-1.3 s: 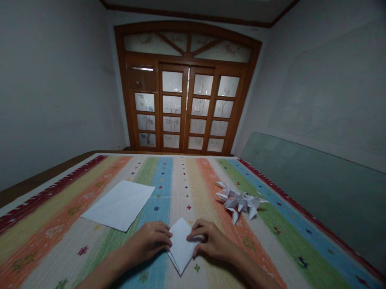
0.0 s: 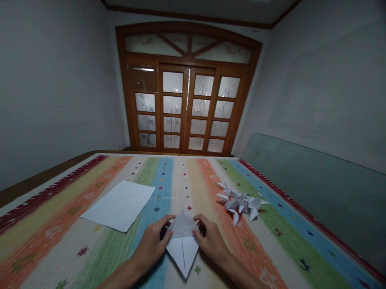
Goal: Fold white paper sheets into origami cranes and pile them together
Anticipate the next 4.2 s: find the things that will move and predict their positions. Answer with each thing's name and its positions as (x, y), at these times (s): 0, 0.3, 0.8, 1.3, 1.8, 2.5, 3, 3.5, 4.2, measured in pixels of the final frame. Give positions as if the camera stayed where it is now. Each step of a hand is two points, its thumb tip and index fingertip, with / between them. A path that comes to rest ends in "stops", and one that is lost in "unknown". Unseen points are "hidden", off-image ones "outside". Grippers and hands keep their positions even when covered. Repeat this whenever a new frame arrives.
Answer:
left hand: (171, 231)/(178, 219) (171, 233)/(178, 217) (171, 232)/(179, 217) (173, 228)/(177, 213) (175, 236)/(178, 216) (179, 235)/(180, 230) (176, 234)/(182, 231) (174, 233)/(177, 234) (175, 234)/(178, 233)
right hand: (195, 232)/(191, 225) (193, 235)/(188, 223) (194, 234)/(187, 220) (196, 233)/(190, 211) (197, 234)/(184, 219) (193, 234)/(185, 224) (188, 230)/(183, 225) (191, 228)/(187, 221) (187, 239)/(185, 219)

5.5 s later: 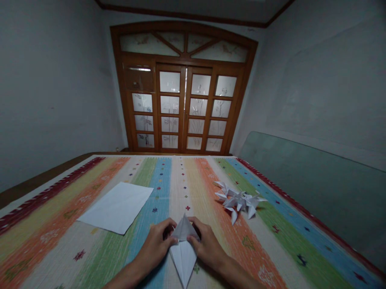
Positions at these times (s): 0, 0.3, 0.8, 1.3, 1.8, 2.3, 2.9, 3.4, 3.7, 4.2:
right hand: (190, 239)/(183, 223) (189, 240)/(183, 224) (188, 241)/(182, 225) (181, 244)/(180, 221) (183, 241)/(180, 227) (180, 234)/(184, 243) (182, 236)/(185, 241) (196, 244)/(189, 236) (201, 247)/(190, 229) (194, 246)/(186, 225)

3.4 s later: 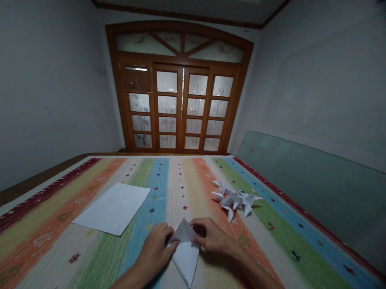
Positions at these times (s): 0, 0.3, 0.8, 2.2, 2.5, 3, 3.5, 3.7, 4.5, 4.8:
right hand: (194, 243)/(186, 236) (199, 246)/(187, 229) (191, 246)/(183, 224) (194, 242)/(180, 215) (190, 238)/(182, 212) (190, 241)/(181, 214) (186, 241)/(184, 214) (188, 239)/(183, 216) (186, 243)/(188, 244) (187, 243)/(187, 243)

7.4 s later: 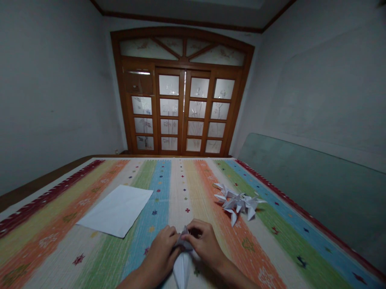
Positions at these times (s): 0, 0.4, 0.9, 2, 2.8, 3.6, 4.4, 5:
left hand: (181, 247)/(185, 248) (183, 248)/(186, 247) (183, 245)/(184, 247) (175, 246)/(173, 243) (172, 249)/(174, 251) (174, 249)/(176, 249) (164, 262)/(180, 250) (171, 260)/(190, 253)
right hand: (181, 235)/(183, 238) (184, 238)/(183, 240) (184, 233)/(183, 238) (189, 246)/(184, 246) (186, 252)/(182, 249) (179, 261)/(178, 243) (182, 268)/(176, 238) (188, 264)/(181, 227)

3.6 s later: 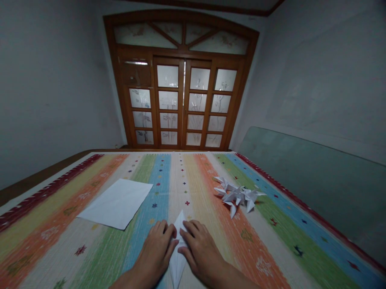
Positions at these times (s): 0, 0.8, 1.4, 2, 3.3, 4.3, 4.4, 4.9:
left hand: (174, 239)/(176, 240) (165, 251)/(180, 241) (171, 250)/(190, 243) (173, 253)/(189, 244) (169, 244)/(176, 221) (175, 253)/(183, 226) stops
right hand: (179, 251)/(178, 234) (182, 257)/(176, 229) (188, 253)/(181, 219) (193, 255)/(180, 221) (187, 259)/(180, 242) (185, 250)/(177, 249) (186, 250)/(178, 242) (186, 244)/(181, 244)

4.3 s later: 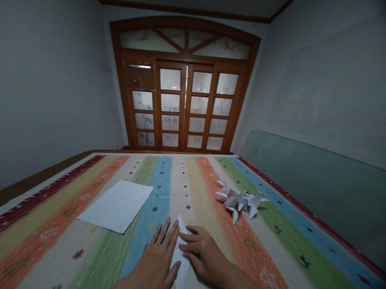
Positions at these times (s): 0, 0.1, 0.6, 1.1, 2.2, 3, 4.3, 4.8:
partly folded white origami paper: (180, 251) (180, 251) (181, 252) (182, 251) (179, 251) (179, 255) (181, 259) (182, 260)
left hand: (175, 259)/(184, 230) (175, 260)/(184, 230) (174, 260)/(185, 230) (175, 260)/(186, 231) (172, 251)/(183, 233) (166, 249)/(172, 250) (170, 262)/(191, 256) (173, 268)/(197, 250)
right hand: (185, 256)/(177, 254) (186, 256)/(179, 248) (187, 249)/(181, 250) (185, 250)/(182, 246) (186, 253)/(182, 254) (193, 249)/(187, 249) (198, 245)/(191, 253) (203, 248)/(193, 254)

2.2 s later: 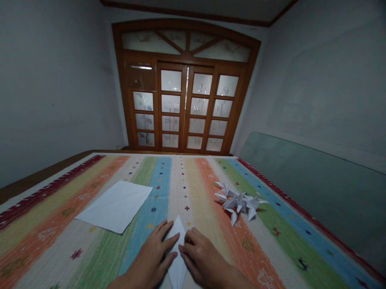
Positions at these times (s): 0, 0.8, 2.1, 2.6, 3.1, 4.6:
partly folded white origami paper: (177, 252) (177, 256) (179, 260) (179, 261) stops
left hand: (170, 252)/(181, 234) (163, 250)/(170, 251) (168, 263)/(189, 257) (171, 269)/(195, 251) (171, 266)/(196, 252) (172, 275)/(182, 259)
right hand: (183, 254)/(180, 256) (191, 251)/(185, 250) (196, 246)/(189, 254) (201, 249)/(191, 255) (197, 250)/(191, 256) (183, 264)/(183, 257)

